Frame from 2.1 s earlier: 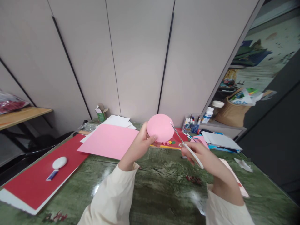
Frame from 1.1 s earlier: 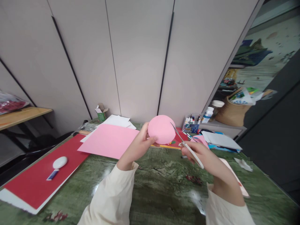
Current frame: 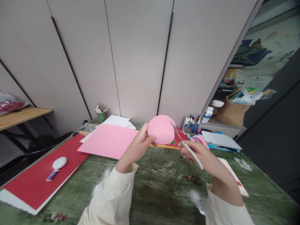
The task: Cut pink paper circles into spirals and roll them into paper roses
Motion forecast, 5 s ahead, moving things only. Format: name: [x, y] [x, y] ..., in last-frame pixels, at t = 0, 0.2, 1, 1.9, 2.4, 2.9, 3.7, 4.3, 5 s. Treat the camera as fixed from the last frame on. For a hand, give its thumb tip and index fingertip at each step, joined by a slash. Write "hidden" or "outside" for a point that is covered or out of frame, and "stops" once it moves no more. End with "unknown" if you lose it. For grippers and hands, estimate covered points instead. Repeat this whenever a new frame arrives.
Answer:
large pink paper circle: [161, 130] [161, 130] [160, 129] [160, 132] [158, 136] [158, 127] [159, 131] [155, 134] [158, 126]
left hand: [157, 135]/[159, 127] [156, 134]/[158, 127] [154, 133]/[156, 127] [154, 135]/[158, 128] [152, 138]/[157, 133] [158, 135]/[154, 123] [158, 137]/[157, 126] [153, 140]/[154, 128] [158, 133]/[153, 122]

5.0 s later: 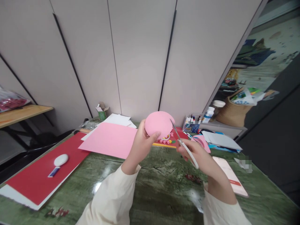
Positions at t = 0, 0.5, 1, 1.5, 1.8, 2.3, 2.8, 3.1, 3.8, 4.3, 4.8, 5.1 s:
large pink paper circle: [159, 125] [159, 125] [159, 126] [159, 129] [160, 129] [158, 131] [156, 133] [157, 136] [156, 138] [156, 124] stops
white-handled scissors: [183, 144] [183, 144] [184, 144] [184, 146] [184, 146] [184, 146] [185, 148] [185, 149] [184, 149] [179, 143] [176, 145] [176, 145]
left hand: [159, 131]/[154, 121] [160, 131]/[154, 120] [158, 132]/[155, 120] [159, 135]/[157, 123] [159, 135]/[157, 123] [157, 136]/[156, 125] [154, 138]/[155, 126] [154, 141]/[157, 127] [153, 143]/[157, 131] [153, 130]/[150, 121] [155, 130]/[151, 120] [157, 129]/[151, 120]
right hand: [176, 147]/[182, 153] [176, 147]/[180, 153] [176, 149]/[185, 155] [177, 150]/[184, 156] [177, 150]/[184, 156] [177, 151]/[184, 157] [178, 154]/[187, 159] [179, 155]/[187, 160] [178, 155]/[186, 159] [173, 148]/[180, 154] [169, 147]/[173, 153] [169, 147]/[173, 153]

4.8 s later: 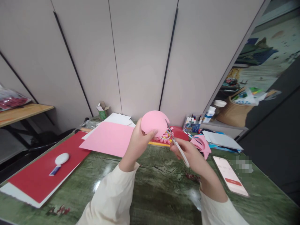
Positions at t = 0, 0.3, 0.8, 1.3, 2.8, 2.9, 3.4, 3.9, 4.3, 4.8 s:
large pink paper circle: [154, 124] [155, 124] [154, 125] [155, 126] [155, 125] [156, 126] [157, 128] [156, 127] [156, 126] [158, 129]
left hand: [157, 129]/[152, 119] [158, 129]/[153, 119] [155, 130]/[151, 118] [157, 131]/[154, 119] [155, 130]/[154, 120] [156, 131]/[155, 121] [156, 133]/[156, 123] [154, 132]/[155, 121] [154, 131]/[154, 120] [155, 134]/[157, 124]
right hand: [170, 147]/[174, 152] [170, 147]/[174, 152] [171, 147]/[176, 153] [171, 148]/[177, 154] [171, 147]/[178, 153] [171, 148]/[177, 154] [172, 147]/[178, 154] stops

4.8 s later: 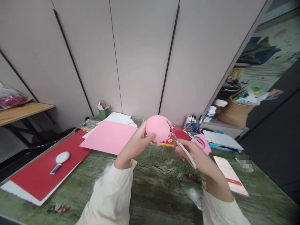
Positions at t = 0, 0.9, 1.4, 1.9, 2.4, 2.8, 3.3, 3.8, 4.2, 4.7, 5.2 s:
left hand: [155, 133]/[158, 123] [152, 131]/[155, 121] [152, 130]/[153, 118] [153, 133]/[156, 121] [152, 133]/[156, 124] [149, 135]/[155, 128] [158, 130]/[153, 117] [158, 132]/[154, 119] [155, 133]/[154, 121] [154, 131]/[152, 118] [155, 133]/[154, 121]
right hand: [173, 148]/[180, 154] [173, 148]/[181, 155] [173, 149]/[181, 156] [173, 148]/[179, 155] [173, 149]/[181, 156] [175, 152]/[184, 158] [173, 147]/[179, 154] [173, 147]/[178, 154] [173, 148]/[179, 155] [173, 149]/[178, 156] [172, 148]/[173, 153]

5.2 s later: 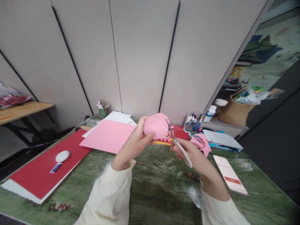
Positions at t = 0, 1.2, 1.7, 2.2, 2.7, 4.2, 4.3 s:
large pink paper circle: [156, 126] [155, 131] [155, 131] [155, 134] [158, 127] [155, 133] [155, 131]
left hand: [155, 132]/[154, 120] [150, 136]/[156, 123] [150, 137]/[157, 123] [150, 139]/[156, 125] [160, 132]/[154, 118] [154, 138]/[158, 124] [155, 136]/[156, 122]
right hand: [172, 147]/[173, 152] [174, 150]/[179, 156] [173, 150]/[178, 156] [175, 151]/[182, 158] [174, 147]/[178, 154] [176, 153]/[186, 158] [176, 152]/[184, 157]

